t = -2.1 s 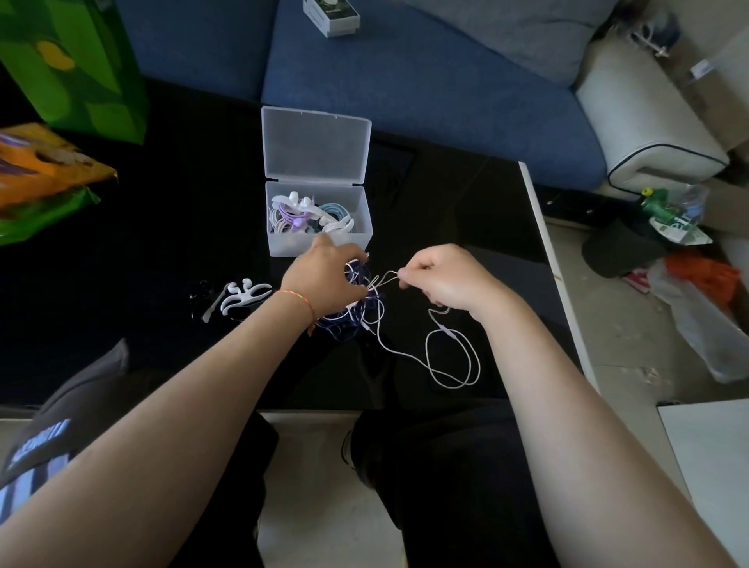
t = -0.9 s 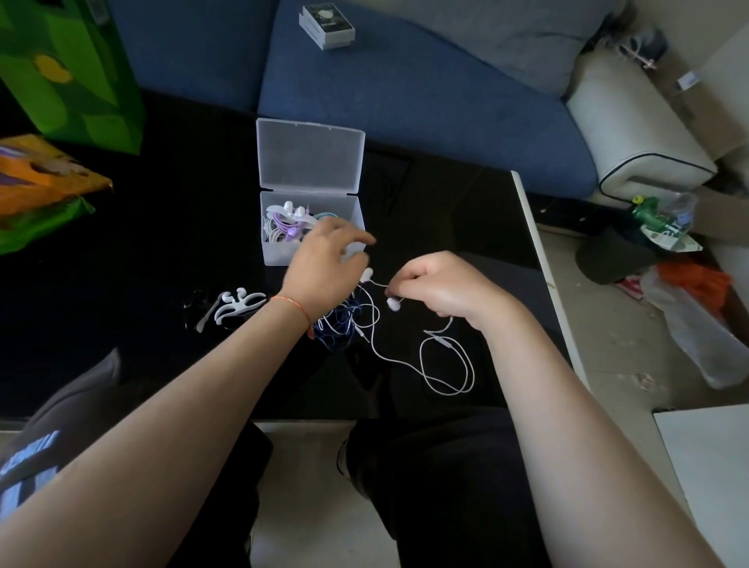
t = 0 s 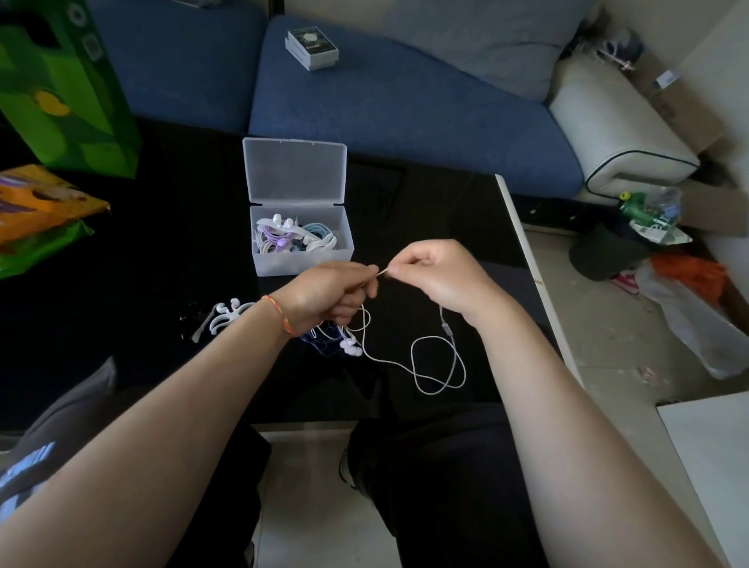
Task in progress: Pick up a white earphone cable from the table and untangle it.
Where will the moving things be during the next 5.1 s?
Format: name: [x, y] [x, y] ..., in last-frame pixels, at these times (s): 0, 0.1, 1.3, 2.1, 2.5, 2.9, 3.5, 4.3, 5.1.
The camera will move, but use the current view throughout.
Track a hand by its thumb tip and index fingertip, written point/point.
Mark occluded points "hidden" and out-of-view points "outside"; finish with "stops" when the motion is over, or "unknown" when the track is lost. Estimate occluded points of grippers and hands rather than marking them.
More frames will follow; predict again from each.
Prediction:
white earphone cable: [410, 330] [412, 325] [400, 313] [384, 311] [391, 311] [389, 308] [376, 302] [360, 288] [366, 275]
left hand: [377, 266]/[376, 297] [371, 267]/[370, 289] [379, 272]/[396, 274] [346, 246]/[359, 234] [363, 278]/[380, 271] [374, 275]/[394, 275] [350, 241]/[365, 227] [347, 254]/[359, 247] [356, 235]/[376, 235]
right hand: [389, 267]/[386, 273] [415, 252]/[408, 257] [395, 248]/[386, 251] [354, 286]/[350, 297] [379, 260]/[375, 267] [384, 246]/[373, 252] [355, 295]/[349, 304] [345, 289]/[361, 311] [376, 252]/[362, 263]

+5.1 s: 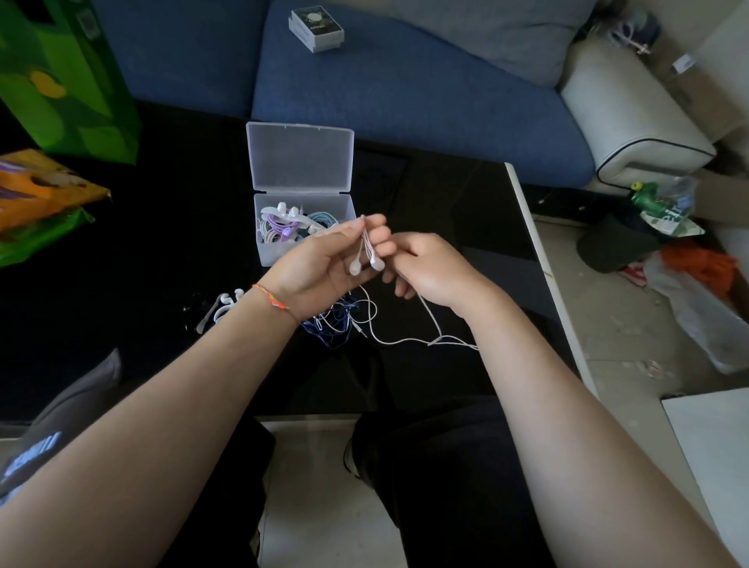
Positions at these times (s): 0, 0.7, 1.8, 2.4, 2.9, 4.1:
white earphone cable: [374, 267] [362, 265] [387, 287] [368, 255] [349, 255] [371, 275]
left hand: [365, 225]/[386, 225] [355, 241]/[371, 225] [380, 299]/[404, 272] [367, 246]/[379, 217] [345, 253]/[354, 230] [368, 275]/[379, 266]
right hand: [385, 243]/[370, 254] [362, 274]/[370, 291] [394, 241]/[389, 244] [366, 269]/[367, 289] [355, 274]/[374, 298] [396, 243]/[388, 251]

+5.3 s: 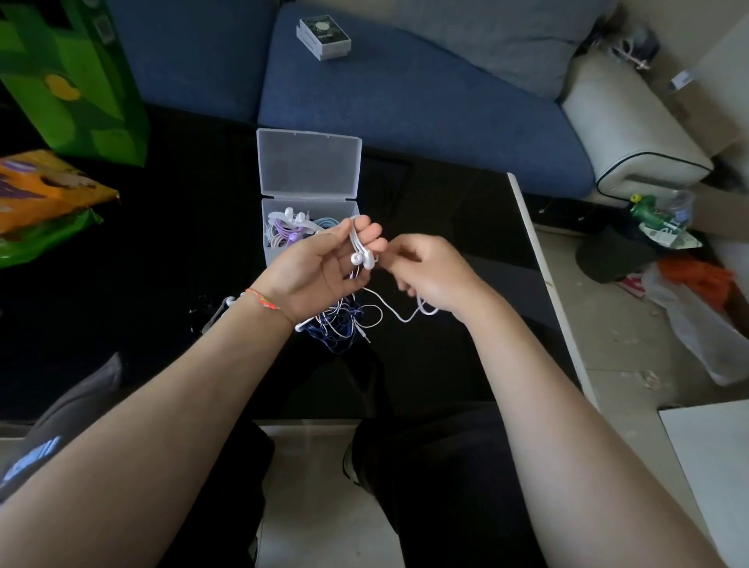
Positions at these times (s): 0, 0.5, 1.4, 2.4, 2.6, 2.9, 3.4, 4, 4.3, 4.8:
white earphone cable: [364, 255] [340, 246] [359, 261] [377, 285] [386, 275] [382, 255] [360, 256] [356, 262] [364, 275] [380, 279]
left hand: [353, 224]/[369, 223] [320, 220]/[334, 219] [338, 237]/[357, 239] [375, 271]/[395, 278] [388, 266]/[409, 266] [372, 240]/[392, 227] [354, 241]/[370, 237] [347, 248]/[362, 246] [363, 262]/[376, 269] [390, 260]/[404, 273]
right hand: [381, 250]/[381, 268] [377, 296]/[357, 310] [361, 295]/[370, 269] [398, 246]/[389, 254] [411, 233]/[404, 238] [386, 262]/[386, 281] [370, 275]/[380, 298] [377, 264]/[381, 277] [379, 262]/[379, 269] [401, 238]/[390, 243]

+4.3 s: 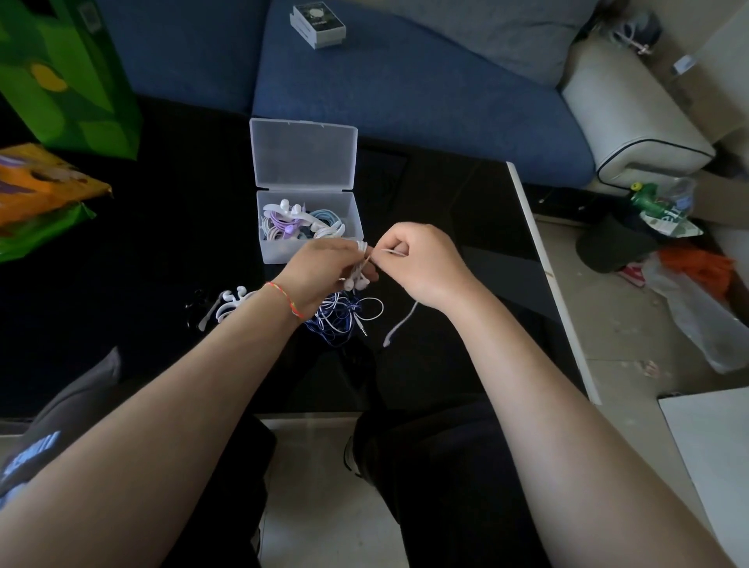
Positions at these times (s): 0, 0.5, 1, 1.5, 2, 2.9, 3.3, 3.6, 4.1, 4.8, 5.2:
white earphone cable: [360, 267] [377, 271] [367, 244] [342, 242] [370, 276] [348, 236] [343, 244] [334, 247] [340, 263] [361, 244] [371, 246]
left hand: [360, 254]/[373, 261] [386, 251]/[401, 264] [364, 222]/[378, 214] [341, 223]/[351, 218] [372, 252]/[386, 267] [344, 219]/[355, 211] [343, 232]/[351, 232] [337, 238]/[343, 242] [351, 263]/[357, 260] [364, 232]/[374, 230] [375, 239]/[385, 246]
right hand: [376, 253]/[376, 261] [397, 229]/[386, 234] [378, 261]/[365, 268] [349, 281]/[349, 296] [395, 247]/[387, 253] [364, 255]/[364, 274] [359, 254]/[366, 257] [348, 260]/[352, 258] [350, 264]/[350, 259] [396, 230]/[380, 234] [384, 248]/[372, 250]

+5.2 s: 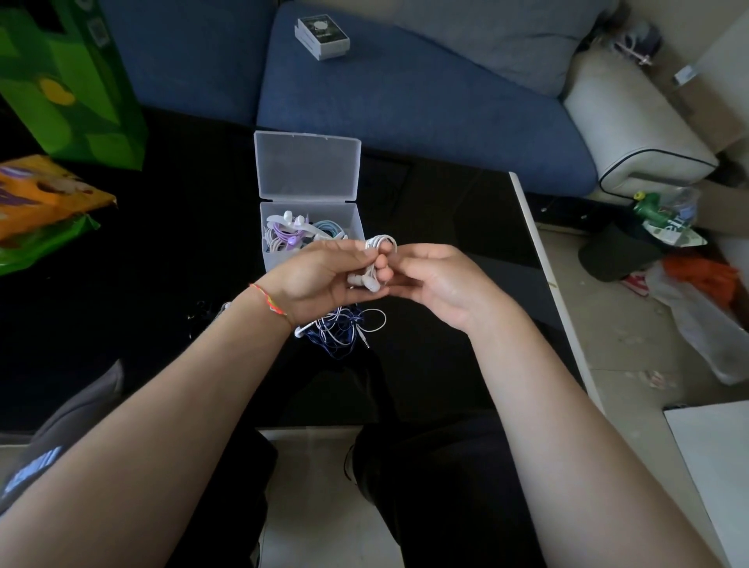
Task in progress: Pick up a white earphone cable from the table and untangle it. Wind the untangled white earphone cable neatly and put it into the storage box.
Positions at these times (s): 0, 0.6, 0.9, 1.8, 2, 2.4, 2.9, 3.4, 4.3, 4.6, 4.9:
white earphone cable: [374, 260] [375, 286] [376, 306] [369, 289] [361, 279] [376, 273] [374, 265] [361, 273] [365, 275] [366, 275] [368, 262]
tangle of blue and white earphones: [339, 329] [339, 329] [339, 329] [339, 329] [339, 329] [347, 316] [391, 323] stops
white cable clip: [229, 313] [229, 313] [229, 313] [229, 313] [229, 313] [229, 313] [229, 313] [303, 307] [282, 296] [313, 324] [313, 324]
dark cable clip: [210, 324] [210, 324] [210, 324] [210, 324] [210, 324] [210, 324] [210, 324] hidden hidden hidden [356, 300]
left hand: [378, 253]/[388, 260] [379, 281]/[384, 278] [385, 298]/[390, 294] [365, 274]/[363, 275] [328, 260]/[336, 272] [343, 334]/[338, 309] [306, 317]/[298, 286] [297, 329]/[307, 294] [330, 322]/[339, 299] [338, 328]/[344, 310] [366, 324]/[352, 299]
right hand: [387, 261]/[376, 263] [390, 271]/[380, 265] [384, 294]/[370, 278] [378, 272]/[374, 271] [375, 265]/[372, 268] [391, 262]/[386, 265] [396, 258]/[387, 259] [379, 266]/[371, 268] [384, 267]/[377, 269] [383, 266]/[377, 268] [385, 259]/[380, 257]

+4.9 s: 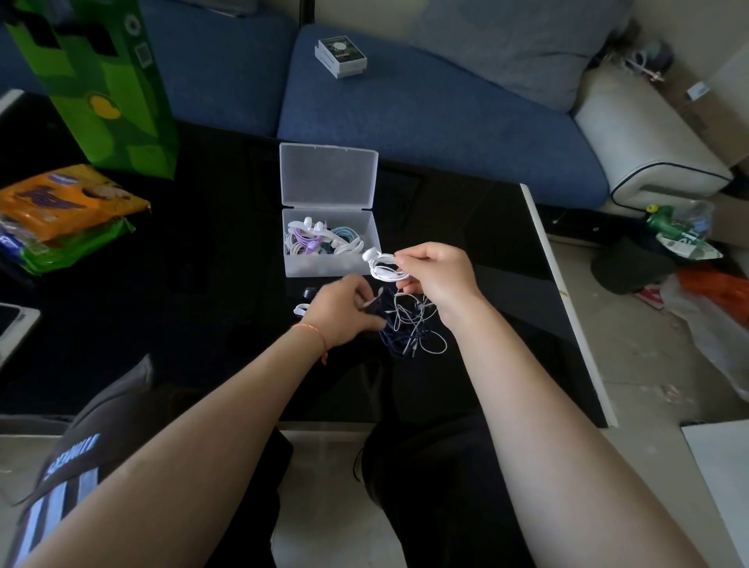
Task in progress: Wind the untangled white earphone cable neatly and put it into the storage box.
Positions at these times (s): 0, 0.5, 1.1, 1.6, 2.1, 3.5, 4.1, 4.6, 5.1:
white earphone cable: [384, 265] [395, 236] [388, 238] [383, 256] [380, 250] [384, 271] [383, 293] stops
dark cable clip: [372, 300] [375, 258] [370, 268] [364, 264] [361, 249] hidden hidden hidden hidden
left hand: [381, 325]/[368, 301] [380, 277]/[378, 264] [364, 245]/[379, 257] [356, 248]/[366, 242] [356, 241]/[369, 242] [377, 277]/[373, 257] [373, 299]/[379, 301] [379, 292]/[389, 298] [380, 299]/[393, 291]
right hand: [400, 262]/[395, 260] [409, 239]/[405, 235] [402, 241]/[398, 238] [401, 250]/[396, 248] [393, 250]/[390, 250] [396, 252]/[391, 252] [382, 275]/[376, 271] [390, 275]/[385, 272] [387, 276]/[385, 270]

